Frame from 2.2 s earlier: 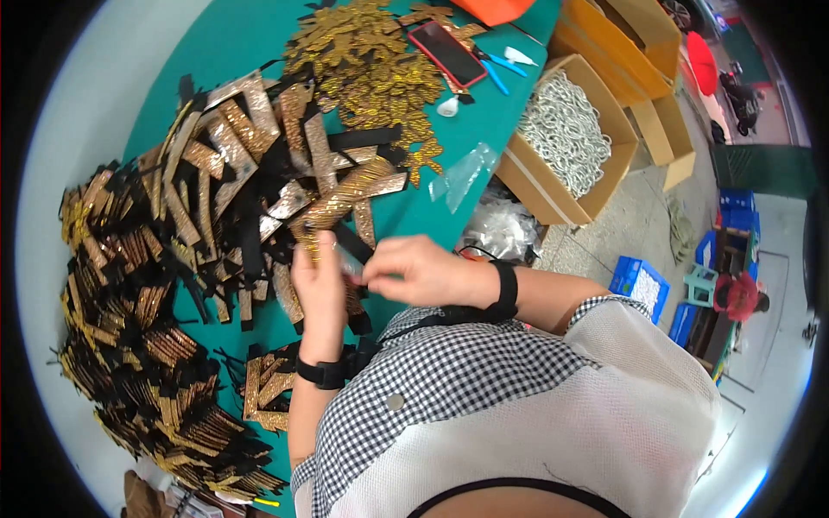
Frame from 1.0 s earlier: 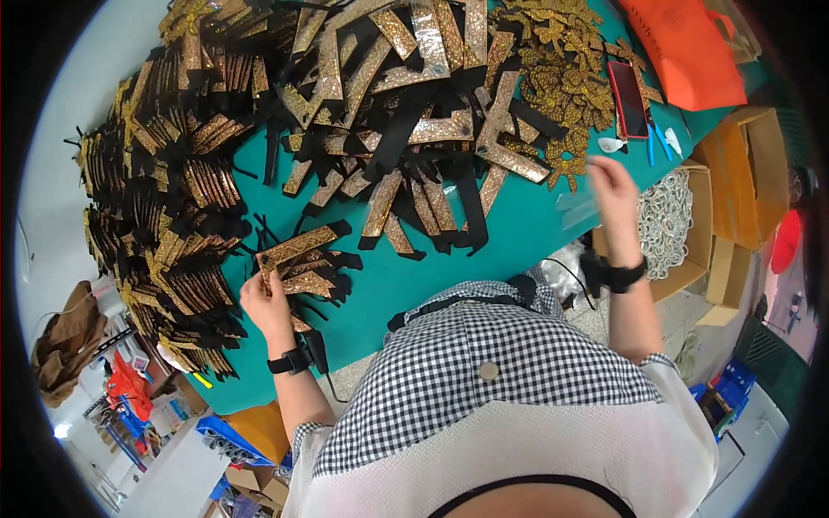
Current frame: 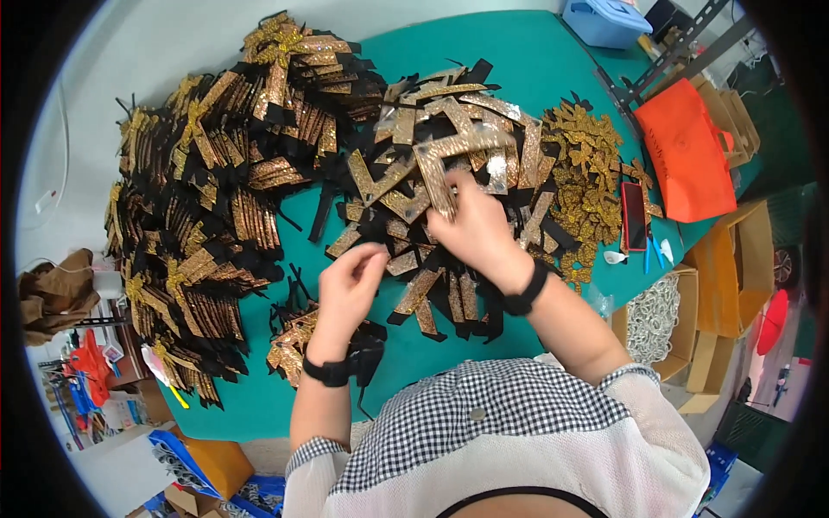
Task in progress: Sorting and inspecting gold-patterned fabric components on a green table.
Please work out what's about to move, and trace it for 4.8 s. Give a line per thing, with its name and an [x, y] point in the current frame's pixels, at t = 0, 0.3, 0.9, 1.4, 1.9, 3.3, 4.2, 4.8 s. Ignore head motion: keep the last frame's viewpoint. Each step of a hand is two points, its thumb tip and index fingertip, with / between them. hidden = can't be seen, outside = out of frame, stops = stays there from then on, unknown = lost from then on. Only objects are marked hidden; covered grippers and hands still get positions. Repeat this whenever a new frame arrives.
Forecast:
gold V-shaped strap: [440, 153] [447, 224] [450, 290] [323, 330] [340, 314] [295, 315] [283, 329] hidden
gold V-shaped strap: [532, 227] [532, 227] [532, 227] [532, 227] [532, 227] [532, 227] [532, 227] [523, 245]
clear plastic film: hidden hidden [459, 305] [595, 303] [609, 333] hidden hidden hidden
left hand: [380, 258]/[379, 253] [446, 243]/[449, 238] [438, 291]/[455, 296] [310, 334]/[300, 339] [324, 322]/[317, 321] [285, 343]/[273, 334] [295, 357]/[249, 348] [357, 317]/[356, 313]
right hand: [437, 213]/[453, 182] [451, 314]/[461, 274] [463, 324]/[464, 320] [603, 307]/[605, 309] [632, 313]/[639, 320] [402, 311]/[393, 293] [331, 336]/[306, 294] [517, 274]/[522, 266]

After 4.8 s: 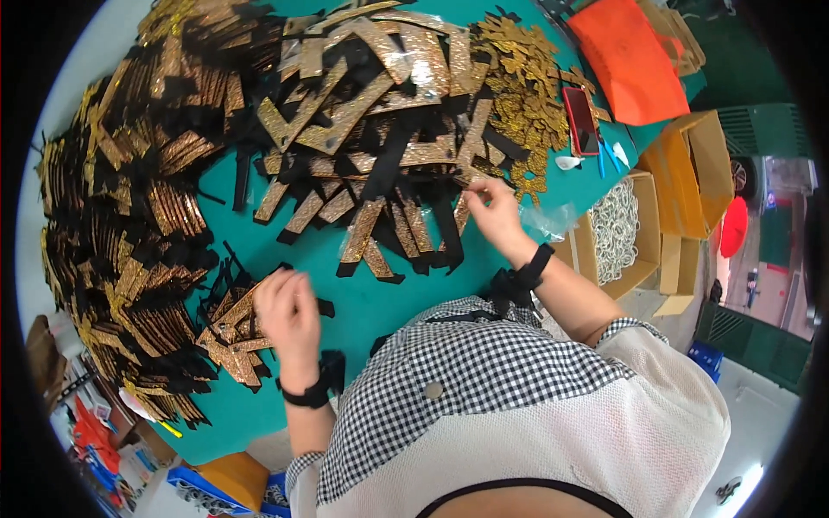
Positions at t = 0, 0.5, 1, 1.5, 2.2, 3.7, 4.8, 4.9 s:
gold V-shaped strap: [469, 162] [482, 188] [470, 215] [413, 220] [270, 322] stops
gold V-shaped strap: hidden hidden hidden hidden hidden [436, 221] [368, 234] [351, 242]
clear plastic film: hidden hidden [468, 218] [544, 230] [556, 234] hidden hidden hidden
clear plastic film: hidden hidden hidden hidden hidden hidden [385, 284] [382, 304]
left hand: [302, 282]/[301, 278] [479, 207]/[476, 202] [448, 228]/[445, 218] [395, 222]/[394, 220] [252, 328]/[242, 332] [384, 248]/[376, 253] [357, 258]/[375, 247] [343, 267]/[357, 260]
right hand: [466, 197]/[470, 188] [477, 237]/[484, 208] [472, 233]/[475, 222] [551, 235]/[550, 239] [568, 225]/[573, 220] [444, 241]/[433, 216] [406, 290]/[398, 287] [404, 305]/[399, 301]

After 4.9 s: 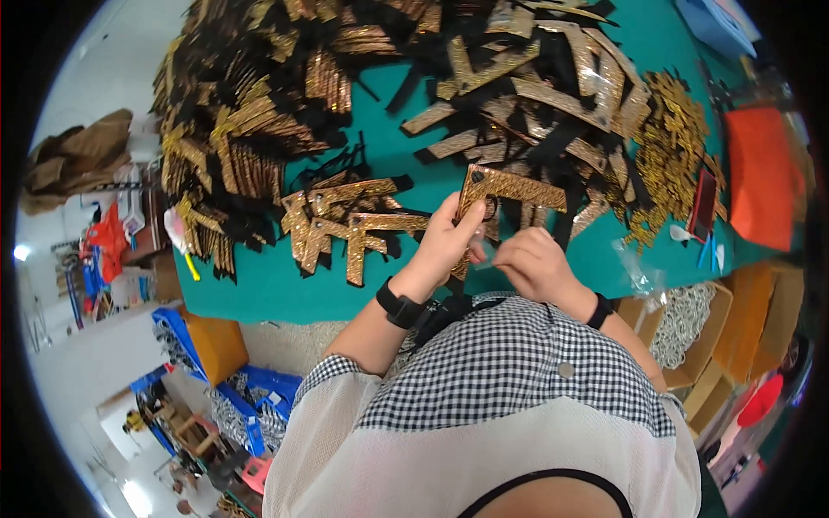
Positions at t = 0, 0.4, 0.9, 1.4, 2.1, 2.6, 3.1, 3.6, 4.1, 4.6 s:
gold V-shaped strap: [486, 185] [358, 225] [383, 219] hidden hidden hidden hidden hidden hidden hidden
gold V-shaped strap: hidden hidden hidden hidden [617, 164] [609, 110] [502, 107] [420, 83] [434, 122] [368, 214]
gold V-shaped strap: hidden hidden hidden hidden hidden hidden hidden [459, 110] [473, 141] [520, 136]
clear plastic film: [484, 251] [622, 249] [637, 286] hidden hidden hidden hidden hidden hidden hidden
clear plastic film: hidden hidden hidden hidden hidden hidden hidden [564, 192] [502, 172] hidden
left hand: [469, 201]/[480, 205] [338, 244]/[333, 247] [364, 193]/[352, 176] [564, 128]/[573, 104] [582, 153]/[632, 125] [594, 130]/[589, 101] [501, 114]/[499, 110] [411, 87]/[428, 85] [434, 141]/[436, 130] [366, 225]/[359, 216]
right hand: [503, 264]/[501, 257] [631, 246]/[635, 248] [650, 288]/[658, 303] [620, 111]/[619, 119] [621, 209]/[633, 185] [647, 133]/[662, 125] [492, 172]/[495, 164] [594, 211]/[605, 214] [489, 132]/[527, 142] [543, 132]/[572, 152]

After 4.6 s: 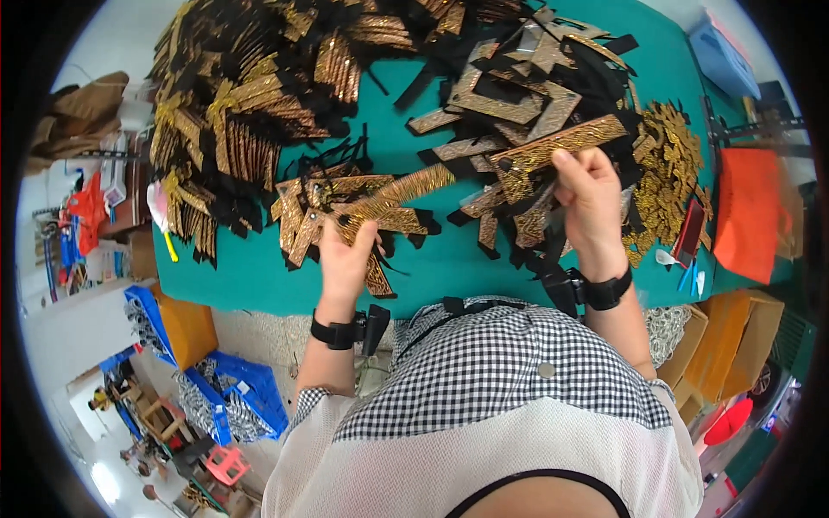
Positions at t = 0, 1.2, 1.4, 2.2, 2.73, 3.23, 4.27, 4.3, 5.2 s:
gold V-shaped strap: [538, 153] [378, 217] [371, 233] hidden hidden hidden hidden hidden hidden
gold V-shaped strap: hidden [528, 230] [532, 223] [524, 221] [558, 234] [548, 212] [360, 236] [357, 238] hidden
left hand: [367, 221]/[360, 211] [379, 229]/[381, 229] [352, 248]/[326, 226] [470, 150]/[486, 156] [520, 155]/[532, 164] [537, 191]/[555, 195] [326, 289]/[339, 276] [326, 292]/[337, 278] [530, 161]/[529, 142]
right hand: [560, 153]/[584, 176] [540, 212]/[558, 209] [547, 193]/[564, 193] [639, 288]/[639, 288] [632, 307]/[641, 323] [554, 232]/[566, 216] [660, 331]/[656, 333] [661, 335]/[658, 337] [649, 302]/[652, 296]

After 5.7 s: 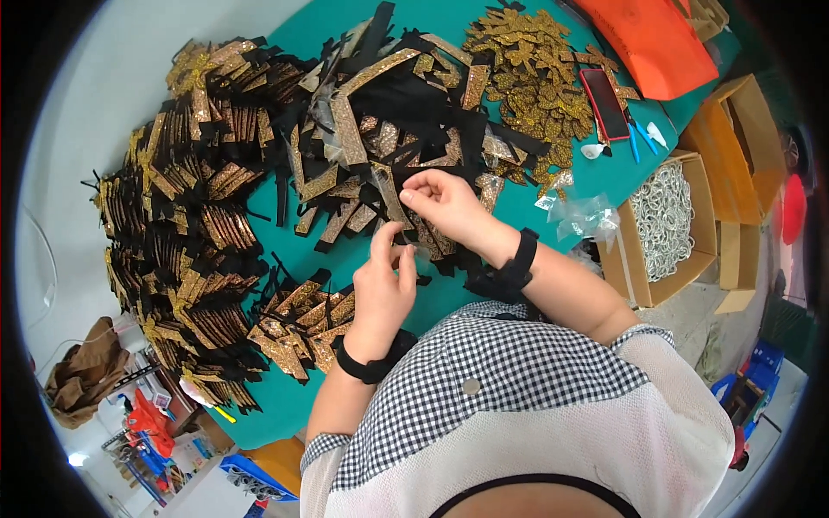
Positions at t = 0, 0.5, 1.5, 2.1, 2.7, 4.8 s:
gold V-shaped strap: [347, 104] [359, 121] hidden hidden hidden hidden
left hand: [414, 254]/[402, 232] [397, 207]/[413, 173] [373, 241]/[381, 183] [338, 189]/[324, 163] [325, 185]/[310, 162] [325, 187]/[304, 165]
right hand: [400, 199]/[401, 187] [433, 245]/[432, 238] [588, 239]/[597, 230] [578, 215]/[584, 191] [600, 221]/[615, 201] [616, 251]/[613, 251]

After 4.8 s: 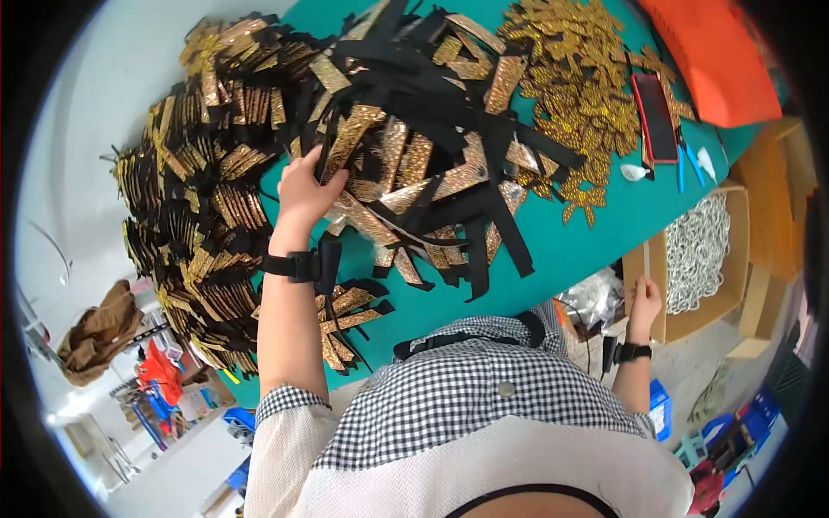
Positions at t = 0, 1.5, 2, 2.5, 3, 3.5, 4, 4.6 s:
gold V-shaped strap: hidden [278, 335] [309, 362] [337, 342] [336, 337] hidden hidden hidden
gold V-shaped strap: hidden [410, 140] [410, 140] [410, 140] [425, 131] [418, 140] [416, 137] [465, 198]
clear plastic film: hidden [347, 313] [548, 149] [622, 223] [647, 254] [642, 252] hidden hidden
left hand: [338, 174]/[319, 148] [243, 267]/[283, 239] [321, 312]/[328, 280] [356, 347]/[357, 318] [402, 190]/[380, 179] [355, 189]/[347, 165] [337, 230]/[331, 195] [375, 254]/[380, 222]
right hand: [641, 280]/[639, 278] [368, 321]/[372, 317] [582, 186]/[572, 177] [659, 298]/[662, 294] [646, 260]/[648, 264] [644, 267]/[642, 271] [657, 244]/[652, 237] [628, 243]/[633, 244]

